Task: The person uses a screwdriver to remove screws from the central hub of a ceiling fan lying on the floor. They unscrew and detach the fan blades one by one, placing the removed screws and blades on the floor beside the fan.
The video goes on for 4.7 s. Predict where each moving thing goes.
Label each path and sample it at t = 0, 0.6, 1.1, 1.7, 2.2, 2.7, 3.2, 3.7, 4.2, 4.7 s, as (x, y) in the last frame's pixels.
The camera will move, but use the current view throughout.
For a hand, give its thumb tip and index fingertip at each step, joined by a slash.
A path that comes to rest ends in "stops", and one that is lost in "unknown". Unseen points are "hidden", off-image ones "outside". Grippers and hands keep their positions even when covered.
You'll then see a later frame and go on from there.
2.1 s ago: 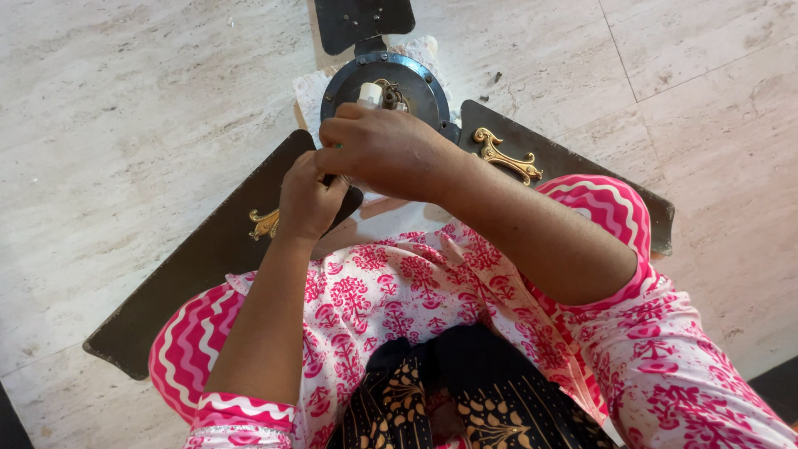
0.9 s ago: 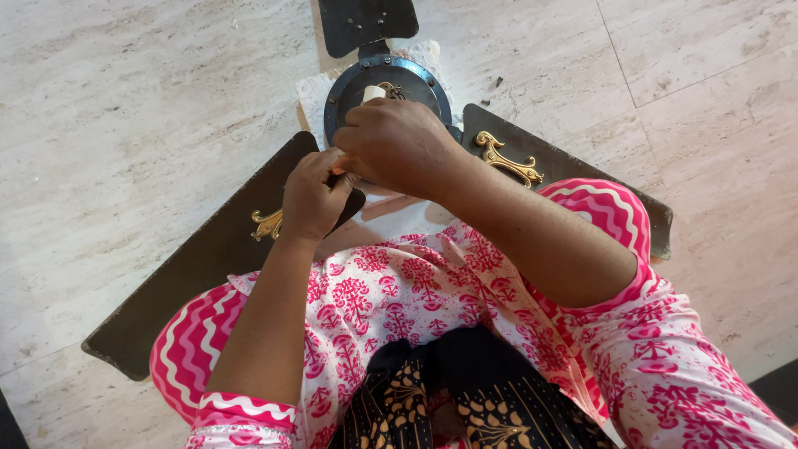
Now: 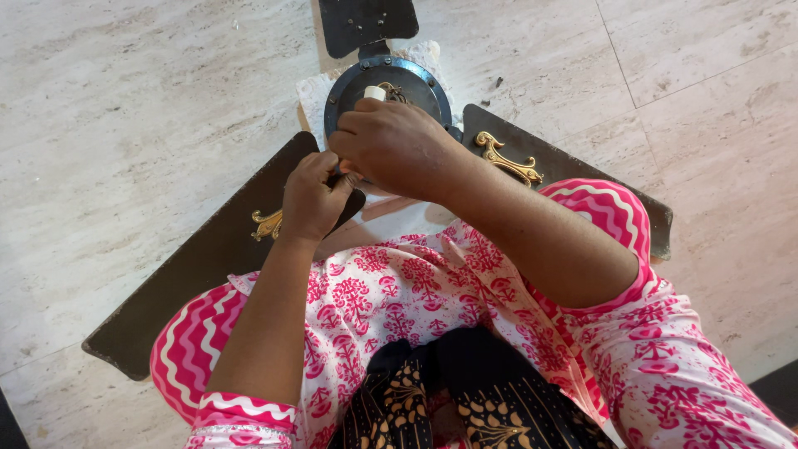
green-handled screwdriver: hidden (342, 168) (339, 168) (339, 166) (340, 164) (341, 166) (347, 161) (380, 142) (423, 125) (439, 129)
left hand: (360, 175)/(347, 169) (358, 172)/(352, 149) (356, 171)/(347, 158) (359, 171)/(347, 163) (362, 172)/(351, 159) (354, 175)/(345, 153) (360, 171)/(345, 154) (358, 183)/(354, 162) (357, 172)/(354, 167) (389, 194)/(380, 192)
right hand: (349, 170)/(347, 152) (347, 166)/(358, 146) (350, 175)/(332, 153) (351, 180)/(333, 160) (355, 170)/(346, 151) (344, 163)/(343, 146) (352, 158)/(339, 146) (380, 86)/(359, 87) (393, 76)/(375, 75) (395, 80)/(378, 88)

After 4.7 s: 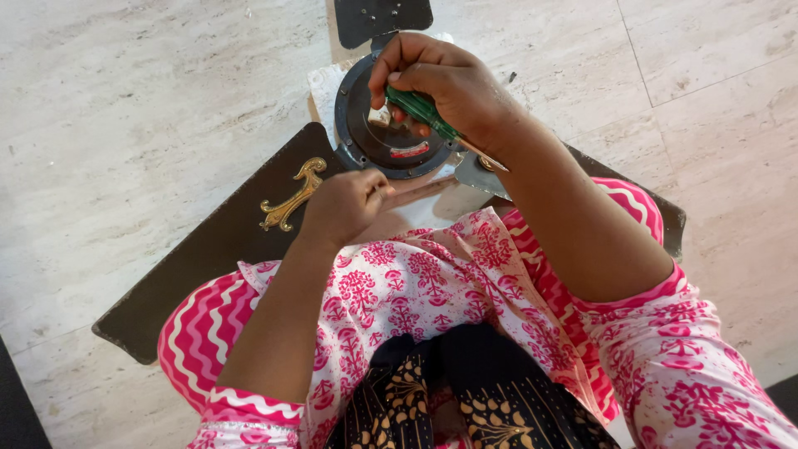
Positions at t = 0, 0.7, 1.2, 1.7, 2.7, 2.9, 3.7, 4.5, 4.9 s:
green-handled screwdriver: (441, 126) (499, 131) (497, 125) (503, 120) (518, 111) stops
left hand: (392, 191)/(383, 189) (406, 232)/(383, 251) (396, 243)/(378, 248) (405, 241)/(381, 247) (440, 229)/(411, 258) (440, 233)/(411, 254) (434, 232)/(418, 236) (418, 247)/(421, 251) (431, 242)/(428, 247)
right hand: (398, 76)/(381, 84) (462, 84)/(449, 87) (459, 75)/(447, 79) (469, 72)/(455, 75) (488, 66)/(474, 68) stops

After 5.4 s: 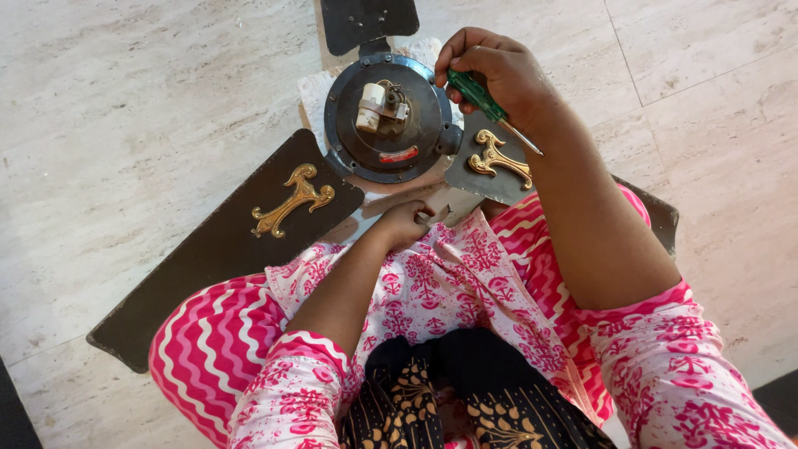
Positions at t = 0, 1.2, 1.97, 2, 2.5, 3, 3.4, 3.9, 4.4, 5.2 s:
green-handled screwdriver: (491, 109) (521, 83) (531, 93) (532, 93) (526, 96) (444, 121) (464, 71) hidden hidden (664, 261)
dark fan blade with gold ornament: (524, 172) (524, 172) (524, 172) (524, 172) (524, 172) (524, 172) (524, 172) (524, 172) (524, 172) (570, 173)
small dark screw: hidden hidden hidden hidden hidden (405, 144) (420, 75) (483, 101) (488, 100) (500, 90)
left hand: (427, 228)/(433, 215) (454, 218)/(455, 218) (438, 216)/(447, 213) (441, 218)/(450, 216) (448, 212)/(449, 208) (398, 151)/(406, 147) (345, 181)/(337, 156) (312, 192)/(270, 138) (321, 197)/(279, 140) (332, 187)/(286, 130)
right hand: (460, 61)/(446, 63) (496, 22)/(483, 22) (502, 34)/(490, 34) (501, 35)/(489, 34) (489, 40)/(478, 37) (413, 157)/(402, 131) (426, 89)/(430, 76) (486, 106)/(488, 95) (492, 100)/(497, 82) (604, 236)/(603, 176)

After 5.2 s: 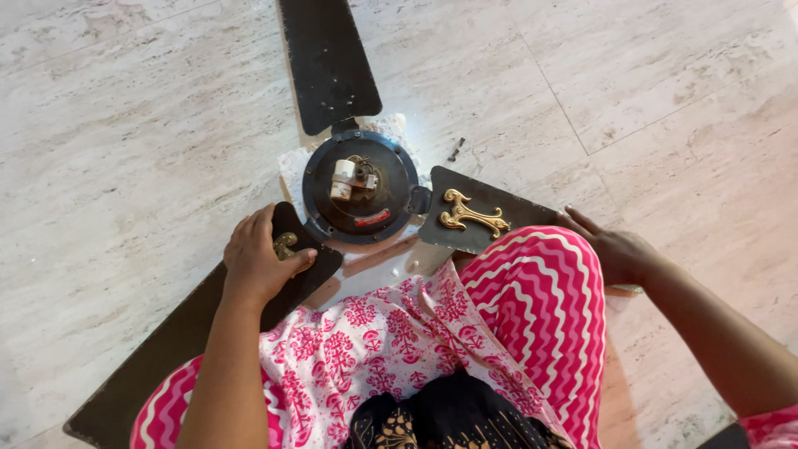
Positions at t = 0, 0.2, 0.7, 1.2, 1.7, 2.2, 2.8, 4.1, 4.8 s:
green-handled screwdriver: (621, 289) hidden hidden hidden hidden hidden hidden (551, 243) hidden
dark fan blade with gold ornament: (526, 220) (527, 220) (531, 213) (565, 207) (567, 206) (571, 205) (559, 221) stops
left hand: (315, 251)/(270, 204) (312, 251)/(267, 204) (307, 242)/(266, 199) (306, 240)/(265, 197) (307, 237)/(267, 196) (306, 236)/(267, 194) (290, 278)/(254, 238) (226, 418)/(214, 403) (225, 383)/(224, 355)
right hand: (566, 272)/(555, 220) (561, 275)/(555, 236) (554, 267)/(559, 216) (576, 256)/(593, 223) (578, 260)/(589, 227) (583, 246)/(607, 220) (493, 371)/(481, 340) (527, 242)/(534, 229) (515, 259)/(521, 235)

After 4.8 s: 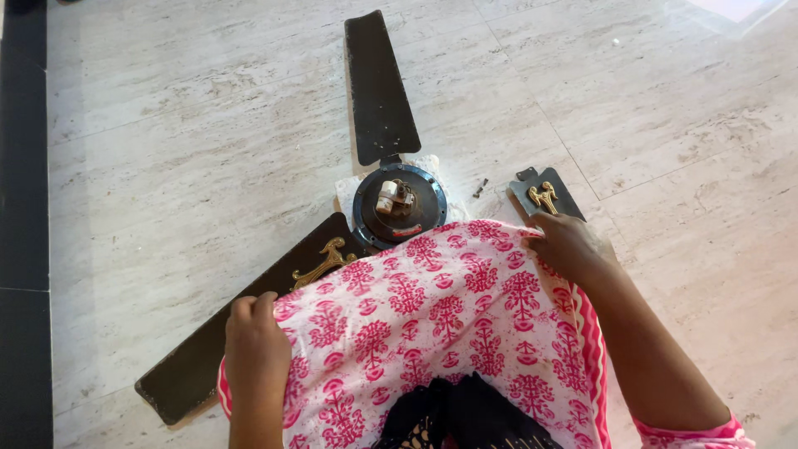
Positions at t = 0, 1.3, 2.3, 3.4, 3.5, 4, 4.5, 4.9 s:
green-handled screwdriver: hidden (368, 187) hidden hidden hidden (350, 189) (345, 194) (344, 191)
left hand: (271, 315)/(272, 293) (357, 248)/(334, 198) (354, 218)/(349, 202) (353, 212)/(351, 198) stops
right hand: (521, 240)/(527, 222) (364, 197)/(361, 173) (347, 202)/(334, 181) (349, 197)/(349, 190) (354, 198)/(350, 193) (338, 205)/(354, 178) (357, 197)/(340, 183) (351, 196)/(334, 176)

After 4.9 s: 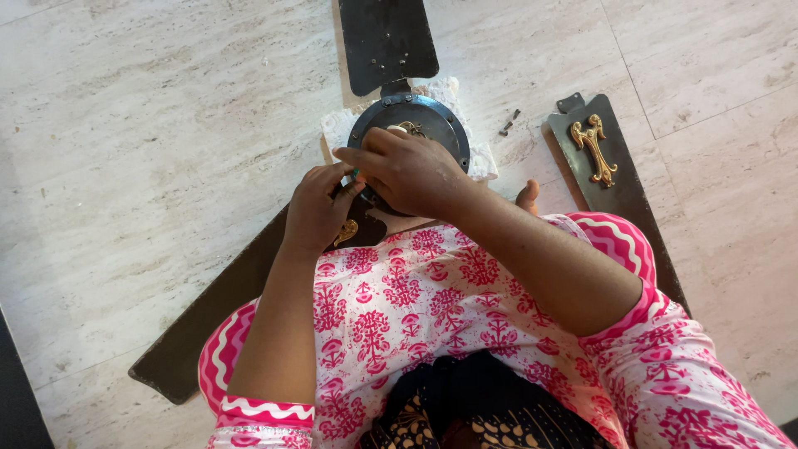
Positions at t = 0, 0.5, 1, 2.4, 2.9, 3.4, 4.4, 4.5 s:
green-handled screwdriver: (353, 173) (365, 163) (359, 176) (358, 180) (356, 176) (359, 171) (350, 190) hidden
right hand: (362, 180)/(338, 153) (351, 172)/(382, 161) (370, 179)/(367, 163) (364, 194)/(343, 154) (354, 191)/(337, 157) (345, 191)/(346, 143) (365, 187)/(346, 176) (365, 192)/(340, 183)

